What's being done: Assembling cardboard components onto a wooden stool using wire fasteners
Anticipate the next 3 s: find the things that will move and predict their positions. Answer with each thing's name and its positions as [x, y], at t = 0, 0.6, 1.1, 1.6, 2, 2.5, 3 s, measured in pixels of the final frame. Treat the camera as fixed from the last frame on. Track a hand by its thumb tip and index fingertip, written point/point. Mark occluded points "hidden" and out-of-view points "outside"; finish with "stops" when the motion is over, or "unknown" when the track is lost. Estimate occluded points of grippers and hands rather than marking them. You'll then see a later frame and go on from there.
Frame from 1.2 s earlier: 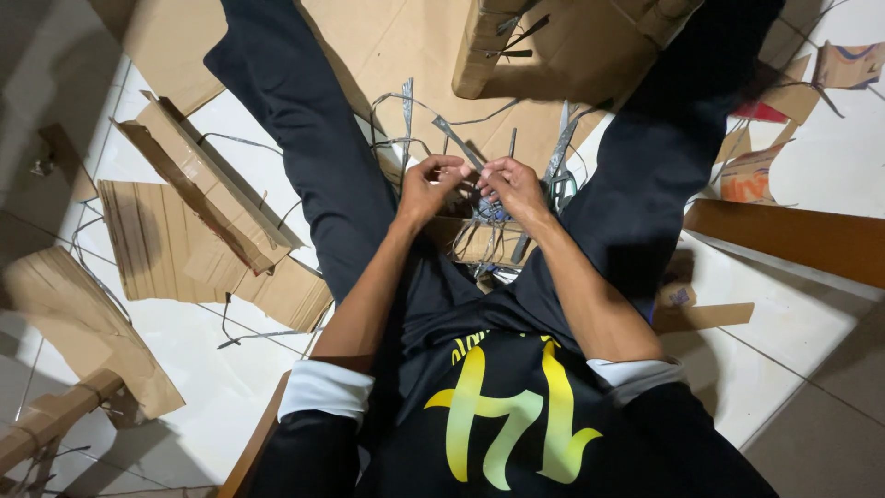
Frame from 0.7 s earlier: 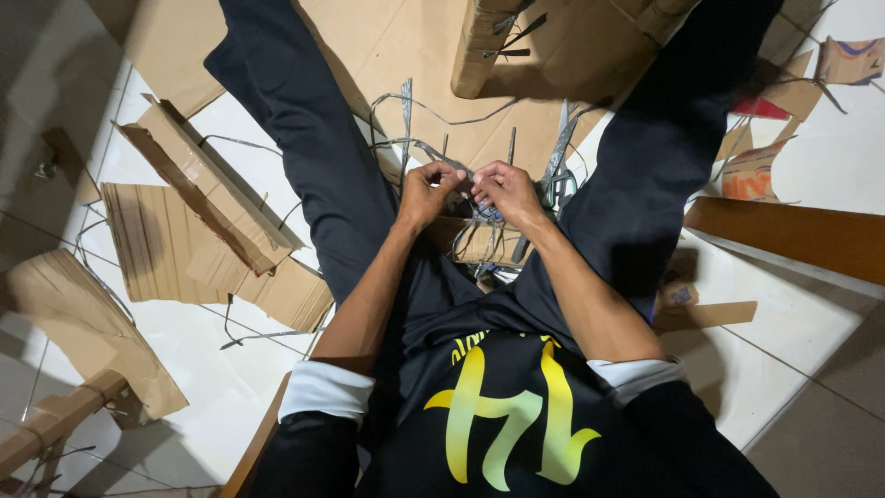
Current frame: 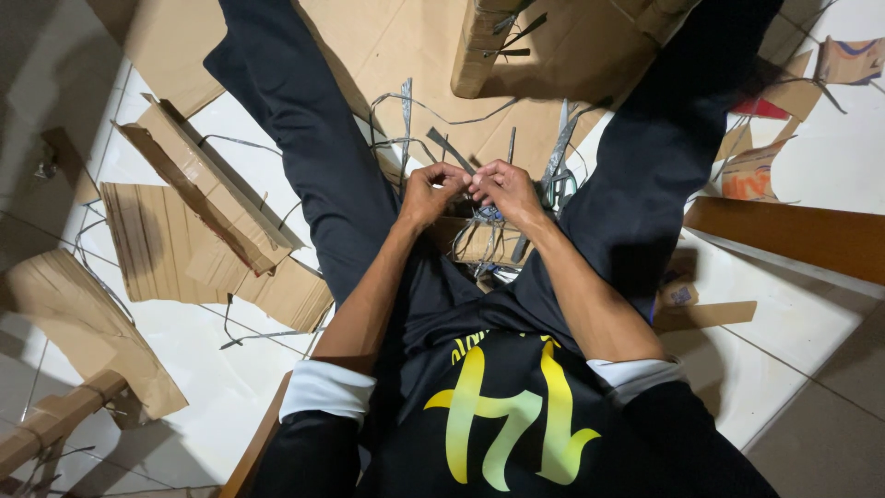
flat gray tie strip: [463, 162] [498, 150] [554, 143] [762, 101] [656, 105] [546, 141] [544, 136]
thin gray wire strand: [413, 102] [413, 102] [413, 102] [413, 102] [413, 102] [397, 100] [423, 140]
left hand: [471, 182]/[468, 176] [453, 162]/[452, 160] [427, 153]/[424, 150] [409, 156]/[406, 148] [413, 149]/[401, 132] [404, 133]/[399, 121] [412, 136]/[409, 113]
right hand: [474, 178]/[475, 173] [494, 160]/[494, 161] [570, 131]/[570, 130] [758, 107]/[759, 104] [653, 113]/[653, 117] [543, 148]/[544, 146] [547, 148]/[546, 144]

